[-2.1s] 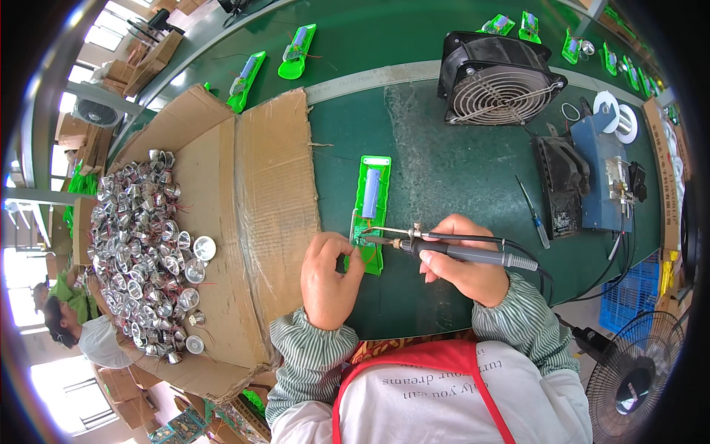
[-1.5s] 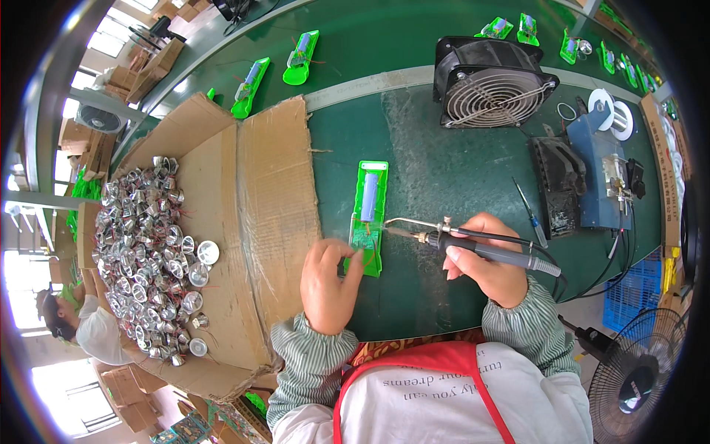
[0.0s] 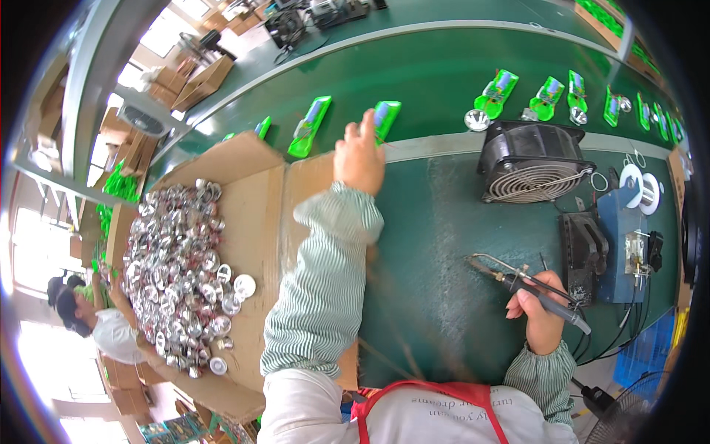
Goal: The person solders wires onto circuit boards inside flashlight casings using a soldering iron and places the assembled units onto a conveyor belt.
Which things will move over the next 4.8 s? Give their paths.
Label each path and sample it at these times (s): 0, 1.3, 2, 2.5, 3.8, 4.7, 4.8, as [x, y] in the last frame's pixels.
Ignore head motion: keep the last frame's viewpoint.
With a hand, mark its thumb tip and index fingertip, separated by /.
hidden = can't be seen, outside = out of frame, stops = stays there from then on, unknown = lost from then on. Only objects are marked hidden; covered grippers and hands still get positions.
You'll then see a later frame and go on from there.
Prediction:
soldering iron with solder feed tube: [535, 294] [525, 318] [490, 333] [476, 324] hidden [472, 321] [472, 321]
green flashlight casing with battery: [383, 122] [410, 275] stops
left hand: [380, 151]/[370, 114] [274, 310]/[273, 305] [380, 309]/[376, 305] [385, 307]/[382, 303] [371, 299]/[365, 290] [383, 306]/[379, 304] unknown
right hand: [523, 292]/[528, 283] [514, 316]/[519, 307] [469, 337]/[473, 327] [454, 326]/[459, 319] unknown

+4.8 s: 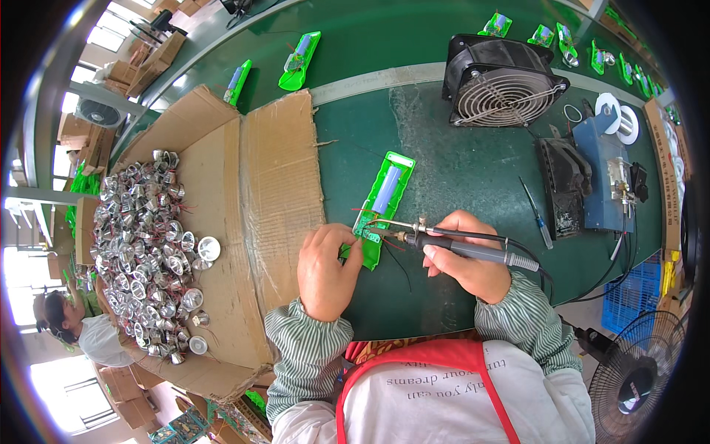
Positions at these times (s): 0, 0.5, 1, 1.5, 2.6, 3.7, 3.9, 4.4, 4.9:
soldering iron with solder feed tube: [457, 248] [483, 244] [513, 236] [524, 217] [525, 225] [492, 253] [478, 254] [458, 249] [464, 249]
green flashlight casing with battery: [383, 208] [383, 208] [378, 131] [493, 24] stops
silver reflector cup with wires: hidden hidden [341, 180] [467, 54] hidden hidden hidden hidden hidden
right hand: [432, 252]/[436, 241] [459, 246]/[463, 237] [494, 236]/[498, 227] [511, 218]/[515, 210] [518, 222]/[520, 215] [469, 256]/[474, 248] [454, 260]/[460, 248] [435, 256]/[439, 245] [439, 255]/[442, 246]

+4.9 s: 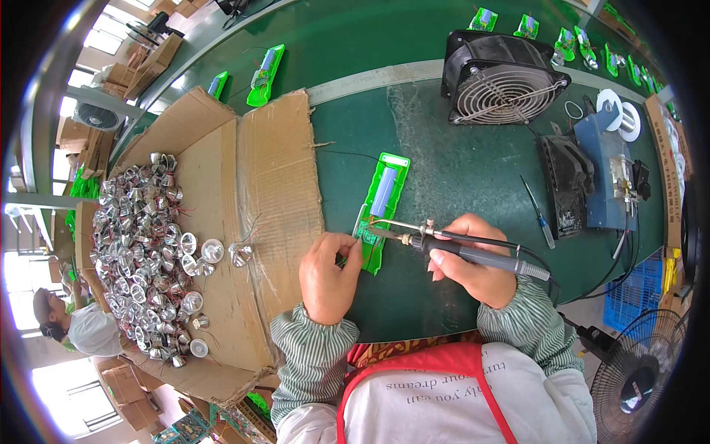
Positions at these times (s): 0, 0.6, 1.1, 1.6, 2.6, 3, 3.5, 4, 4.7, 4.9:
soldering iron with solder feed tube: [464, 251] [467, 256] [468, 257] [492, 241] [525, 215] [520, 213] [524, 224] [518, 239] [510, 251] [503, 257]
green flashlight casing with battery: [379, 211] [379, 211] [379, 211] [375, 212] [467, 21] stops
green flashlight casing with battery: [265, 75] [265, 75] [265, 75] [265, 75] [265, 75] [282, 53] [367, 177] [382, 213] stops
silver reflector cup with wires: [241, 253] [241, 253] [241, 253] [241, 253] [241, 253] [241, 253] [241, 253] [266, 258] [308, 265] [320, 260]
left hand: [356, 247]/[351, 249] [362, 251]/[356, 250] [364, 251]/[358, 252] [365, 252]/[360, 250] [358, 47]/[343, 19] [300, 78]/[287, 57] [370, 221]/[364, 179] [254, 233]/[243, 223] [306, 243]/[300, 240] [336, 247]/[332, 246]
right hand: [438, 257]/[442, 248] [443, 264]/[446, 254] [443, 263]/[446, 253] [476, 242]/[480, 236] [518, 216]/[520, 210] [511, 212]/[513, 206] [512, 224]/[514, 217] [504, 239]/[508, 229] [483, 251]/[490, 240] [479, 259]/[483, 249]

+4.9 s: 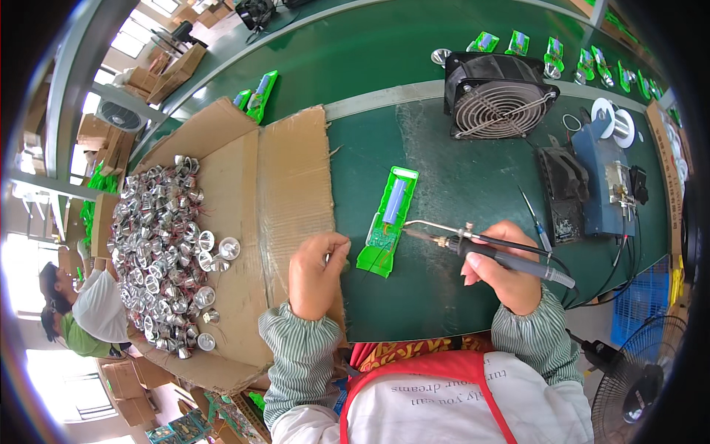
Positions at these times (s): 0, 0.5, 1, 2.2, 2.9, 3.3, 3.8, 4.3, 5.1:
soldering iron with solder feed tube: [497, 256] [472, 256] [467, 256] [465, 256] [467, 255] [495, 247] [516, 232] stops
green flashlight casing with battery: [388, 221] [388, 221] [388, 221] [388, 221] [388, 221] [388, 221] [384, 98] [436, 42] [436, 42]
green flashlight casing with battery: [261, 95] [261, 95] [261, 95] [261, 95] [261, 95] [261, 95] [261, 95] [288, 77] [381, 214]
silver reflector cup with wires: [330, 261] hidden hidden hidden hidden hidden [378, 139] [424, 70] [424, 70]
left hand: [345, 249]/[341, 248] [373, 257]/[370, 256] [373, 258]/[370, 258] [366, 255]/[363, 250] [369, 257]/[366, 254] [381, 269]/[368, 256] [381, 130]/[372, 116] [294, 92]/[276, 73] [382, 254]/[364, 219]
right hand: [474, 258]/[478, 250] [448, 262]/[451, 254] [444, 261]/[447, 253] [443, 261]/[446, 249] [442, 261]/[447, 251] [471, 249]/[474, 239] [495, 232]/[499, 223] [496, 229]/[501, 221] [501, 226]/[503, 220]

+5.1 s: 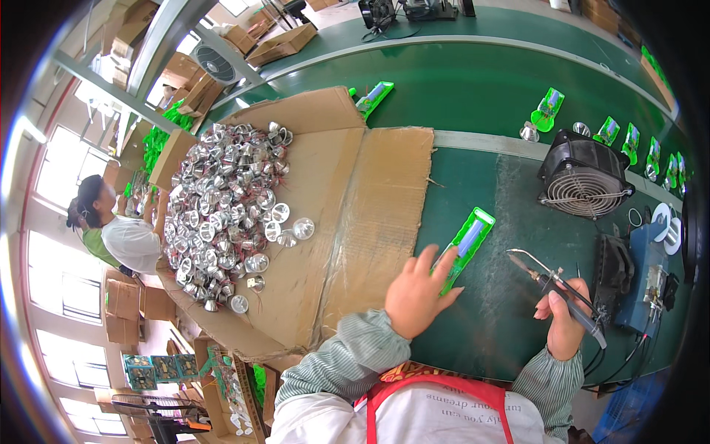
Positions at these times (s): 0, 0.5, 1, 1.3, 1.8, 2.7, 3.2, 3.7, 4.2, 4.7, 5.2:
soldering iron with solder feed tube: [566, 297] [562, 305] [550, 313] [529, 312] [512, 302] [534, 307] [524, 309] [516, 307] [531, 307] [551, 309] [564, 298]
green flashlight casing with battery: [463, 248] [458, 253] [458, 253] [458, 253] [458, 253] [458, 253] [458, 253] [458, 253] [458, 253] [455, 244] [535, 124]
silver reflector cup with wires: [303, 229] [304, 225] [383, 279] [415, 274] hidden hidden hidden hidden hidden [429, 290] [528, 142]
left hand: [451, 283]/[449, 247] [285, 207]/[279, 208] [384, 250]/[380, 248] [431, 271]/[427, 269] [429, 276]/[425, 273] [431, 275]/[429, 270] [435, 277]/[433, 273] [435, 280]/[433, 277] unknown
right hand: [556, 293]/[559, 288] [550, 301]/[554, 294] [530, 306]/[537, 299] [509, 309]/[515, 303] [493, 300]/[497, 293] [521, 302]/[528, 296] [504, 308]/[510, 302] [498, 305]/[501, 299] [513, 303]/[519, 296] [534, 300]/[538, 294] [550, 292]/[554, 288]

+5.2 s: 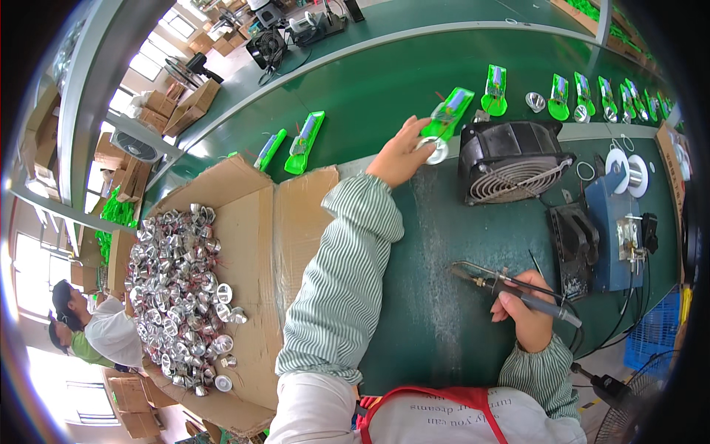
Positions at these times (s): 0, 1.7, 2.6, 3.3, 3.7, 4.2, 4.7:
soldering iron with solder feed tube: [524, 295] [519, 310] [592, 325] [614, 295] stops
green flashlight casing with battery: [447, 115] [484, 85] stops
silver reflector cup with wires: [434, 150] [444, 139] hidden hidden hidden hidden hidden
silver reflector cup with wires: [229, 361] hidden [258, 292] [273, 297] stops
left hand: [434, 147]/[430, 122] [239, 326]/[232, 325] [243, 311]/[242, 295] [279, 344]/[261, 338] [289, 323]/[275, 318] [284, 324]/[267, 314] [277, 342]/[262, 334]
right hand: [504, 296]/[509, 289] [512, 296]/[514, 287] [570, 307]/[576, 297] [582, 268]/[584, 263] [560, 274]/[576, 242] [434, 385]/[427, 381] [440, 403]/[429, 398]

